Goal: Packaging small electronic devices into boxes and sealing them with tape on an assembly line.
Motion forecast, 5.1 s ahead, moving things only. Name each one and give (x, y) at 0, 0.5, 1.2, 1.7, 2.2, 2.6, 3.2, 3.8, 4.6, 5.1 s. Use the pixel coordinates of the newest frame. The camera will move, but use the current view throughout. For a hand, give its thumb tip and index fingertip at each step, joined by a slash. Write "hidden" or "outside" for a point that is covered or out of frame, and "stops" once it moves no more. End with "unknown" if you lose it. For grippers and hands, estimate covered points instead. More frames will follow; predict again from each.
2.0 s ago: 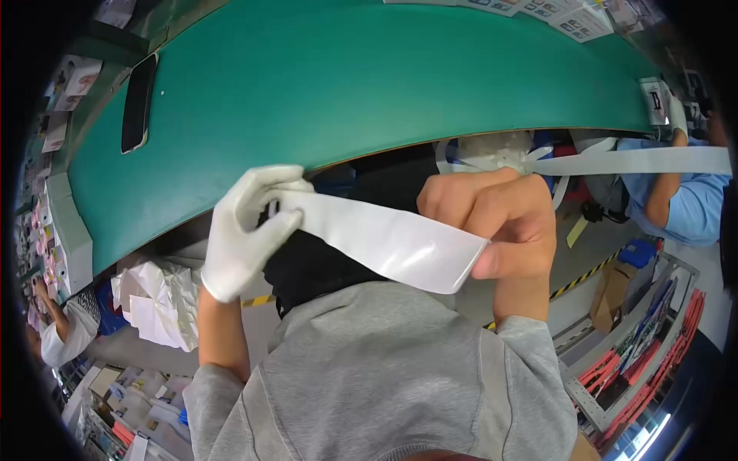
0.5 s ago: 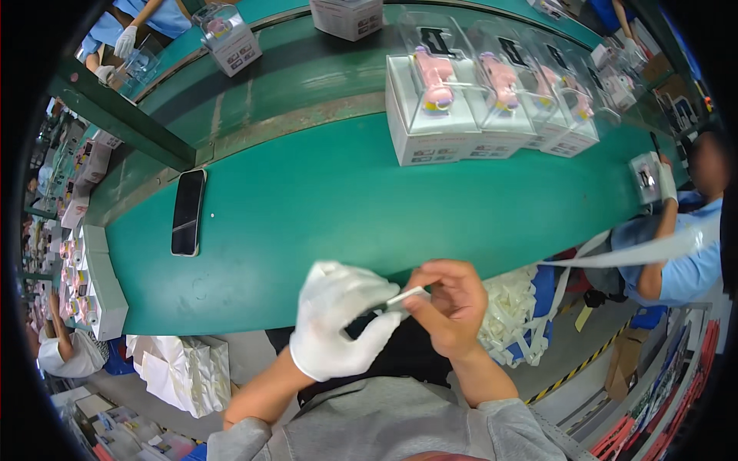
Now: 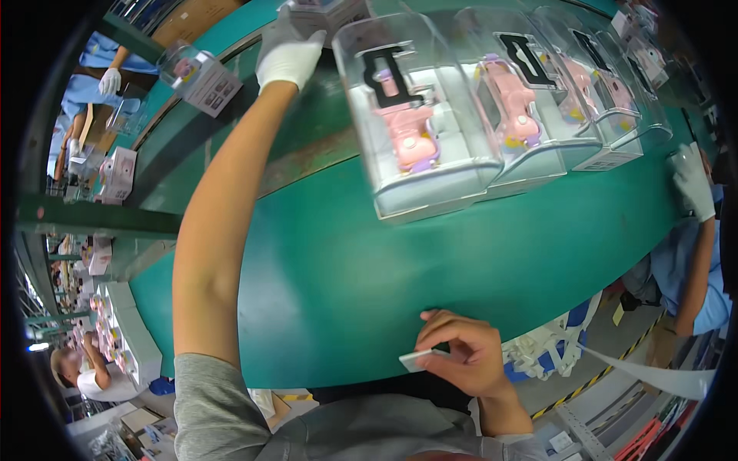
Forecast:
white sticker backing strip: (420, 358) (414, 360) (402, 389) (385, 427) (371, 437) (367, 445) (376, 458) (369, 448) (369, 442) (373, 434)
toy camera box with clear lid: (323, 14) (325, 10) (231, 250) (288, 334) stops
left hand: (322, 30)/(299, 16) (311, 29)/(309, 21) (206, 262)/(199, 250) (257, 337)/(251, 341) (372, 441)/(362, 436) (358, 444)/(350, 438) (376, 454)/(367, 453) (375, 444)/(357, 435) (371, 448)/(359, 427) (369, 434)/(359, 428)
right hand: (419, 362)/(420, 350) (414, 368)/(416, 354) (404, 385)/(409, 377) (382, 431)/(402, 421) (358, 447)/(373, 443) (353, 446)/(363, 440) outside/(378, 452) (367, 447)/(366, 445) (376, 438)/(374, 437) (378, 437)/(366, 432)

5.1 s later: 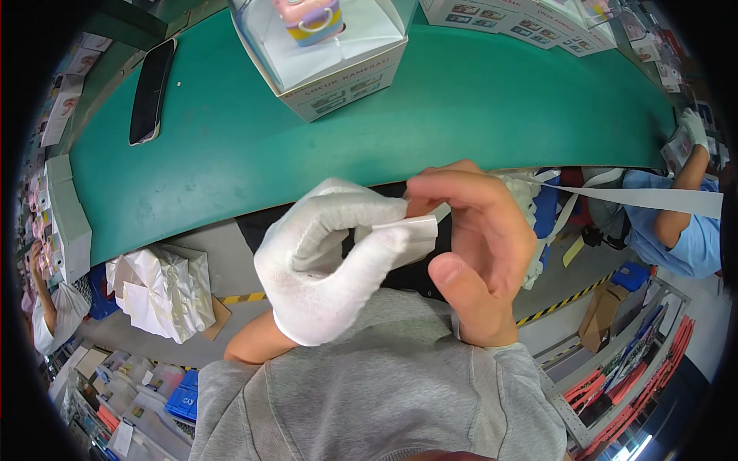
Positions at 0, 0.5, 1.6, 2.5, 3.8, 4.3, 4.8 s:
white sticker backing strip: (413, 232) (411, 229) (402, 138) (441, 107) (625, 143) (591, 164) (559, 152)
toy camera box with clear lid: (326, 52) (326, 52) (335, 48) (342, 27) (542, 7) (542, 14) (542, 14)
toy camera box with clear lid: (470, 12) (470, 12) (470, 12) (470, 12) (599, 33) (606, 40) (606, 40)
toy camera box with clear lid: (535, 23) (535, 23) (535, 23) (535, 23) (628, 47) (634, 57) (634, 57)
toy camera box with clear lid: (582, 31) (582, 31) (582, 31) (582, 31) (648, 57) hidden hidden
left hand: (402, 239)/(392, 218) (403, 242)/(396, 216) (342, 113)/outside (345, 67)/outside (534, 58)/outside outside unknown
right hand: (424, 234)/(426, 196) (410, 232)/(424, 217) (382, 93)/(389, 87) (432, 78)/(454, 86) (654, 107)/(645, 94) (612, 147)/(604, 156) (571, 138)/(569, 143)

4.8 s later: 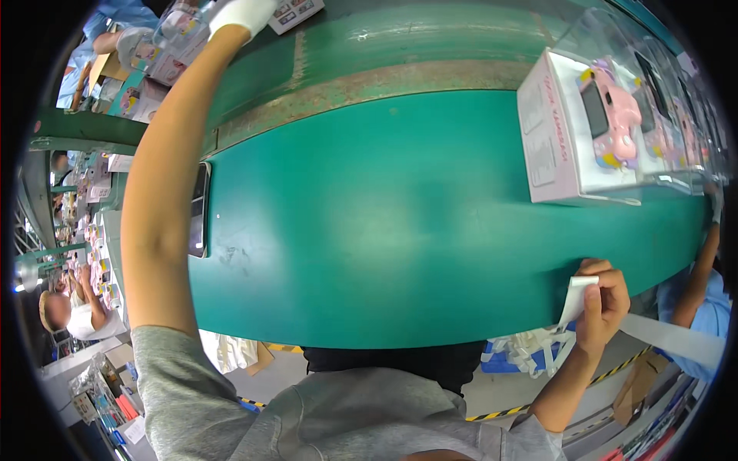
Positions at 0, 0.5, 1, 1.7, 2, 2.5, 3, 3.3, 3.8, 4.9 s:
white sticker backing strip: (575, 300) (454, 366) (391, 372) (388, 349) (377, 350) (371, 307) (389, 308) (399, 300) (417, 305) (541, 321)
toy camera box with clear lid: (288, 9) (326, 201) (323, 219) (323, 219) (323, 219) (323, 219) (336, 225) (336, 221) (333, 228) (508, 136)
left hand: outside (324, 248)/(319, 243) (381, 381)/(384, 376) (382, 360)/(382, 347) (371, 330)/(371, 322) (352, 262)/(350, 245) (315, 244)/(297, 174) (314, 228)/(298, 168) (299, 212)/(284, 170) (457, 238)/(449, 179)
right hand: (591, 285)/(590, 285) (457, 364)/(474, 363) (384, 374)/(406, 374) (376, 344)/(402, 354) (376, 326)/(398, 336) (362, 255)/(368, 253) (374, 260)/(384, 261) (379, 251)/(389, 250) (399, 251)/(429, 262) (559, 305)/(553, 303)

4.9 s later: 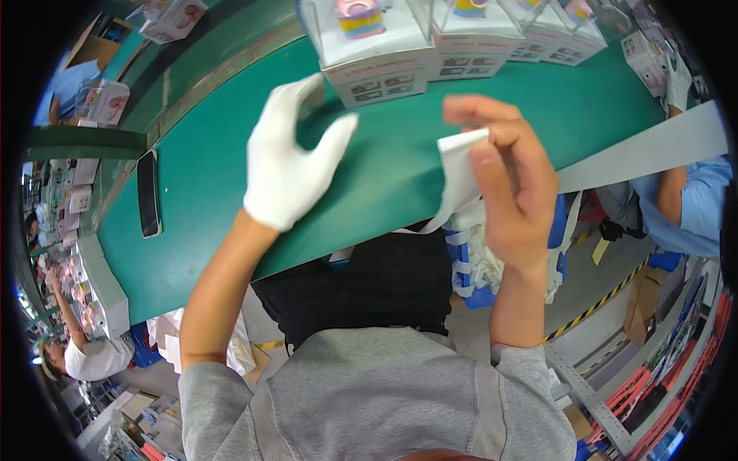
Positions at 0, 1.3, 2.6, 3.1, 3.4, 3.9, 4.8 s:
white sticker backing strip: (459, 171) (319, 249) (340, 201) (309, 215) (270, 241) (241, 235) (418, 173)
toy camera box with clear lid: (173, 18) hidden (212, 4) (208, 133) (198, 157) (222, 136) (216, 122)
left hand: (356, 126)/(333, 79) (324, 264)/(315, 252) (193, 8)/(193, 4) (177, 181)/(172, 166) (171, 205)/(99, 152) (220, 138)/(134, 190) (237, 180)/(176, 140)
right hand: (469, 145)/(466, 149) (301, 253)/(332, 245) (347, 186)/(362, 190) (297, 191)/(312, 184) (227, 214)/(230, 194) (208, 199)/(205, 187) (428, 142)/(438, 143)

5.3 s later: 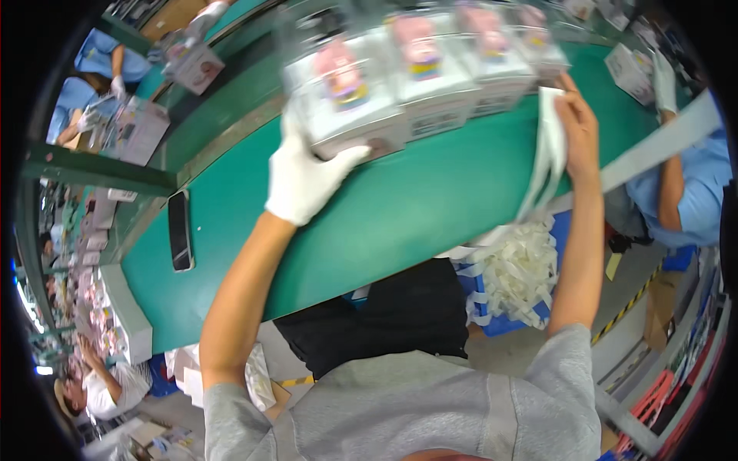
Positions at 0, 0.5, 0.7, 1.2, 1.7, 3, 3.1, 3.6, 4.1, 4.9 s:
white sticker backing strip: (550, 144) (597, 169) (587, 176) (573, 179) (566, 174) (363, 318) (360, 325) (376, 333) (357, 287) (336, 222)
toy camera box with clear lid: (490, 58) (559, 49) stops
toy camera box with clear lid: (424, 71) (517, 56) stops
toy camera box with clear lid: (343, 92) (451, 70) stops
toy camera box with clear lid: (194, 63) (194, 63) (194, 63) (157, 101) (175, 92) (261, 213) (261, 213) (261, 213) (261, 213) (255, 191)
toy camera box with clear lid: (536, 46) (594, 47) hidden hidden hidden hidden hidden hidden hidden hidden
left hand: (372, 149)/(307, 87) (299, 92)/(262, 57) (183, 111)/(155, 110) (163, 108)/(147, 109) (169, 103)/(169, 106) (363, 328)/(358, 315) (368, 334)/(357, 323) (383, 338)/(373, 332) (293, 288)/(229, 258) (289, 178)/(193, 170)
right hand: (562, 99)/(557, 103) (618, 131)/(607, 118) (607, 149)/(594, 149) (582, 159)/(575, 171) (575, 151)/(571, 161) (364, 318)/(369, 311) (358, 321)/(370, 313) (357, 343)/(394, 325) (355, 265)/(358, 259) (299, 193)/(296, 186)

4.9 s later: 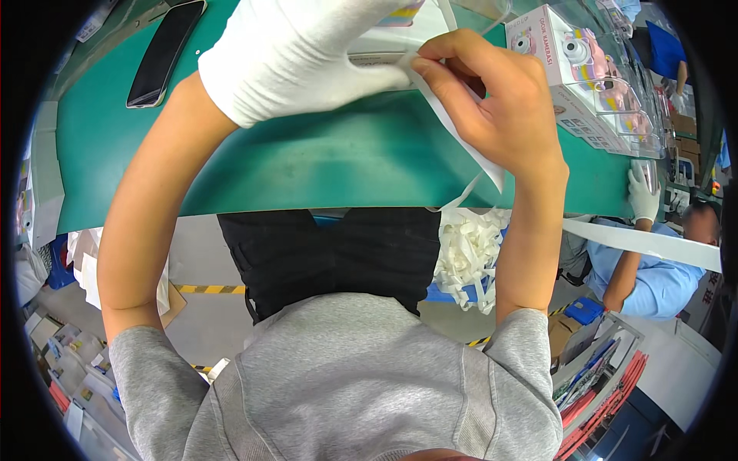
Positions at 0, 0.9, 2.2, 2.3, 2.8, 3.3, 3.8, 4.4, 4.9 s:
white sticker backing strip: (452, 124) (474, 167) (517, 171) (510, 167) (496, 202) (469, 244) (450, 242) (417, 165) (372, 115)
toy camera box with clear lid: (398, 29) (378, 16) (511, 50) stops
toy camera box with clear lid: hidden outside outside outside (351, 10) (351, 10) (351, 10) (351, 10) (312, 9)
left hand: (446, 48)/outside (351, 58)/outside outside unknown
right hand: (424, 69)/(431, 60) (488, 130)/(485, 127) (532, 150)/(527, 155) (532, 151)/(525, 155) (517, 185)/(511, 191) (459, 242)/(474, 235) (446, 240)/(461, 242) (421, 128)/(430, 124) (343, 30)/(360, 26)

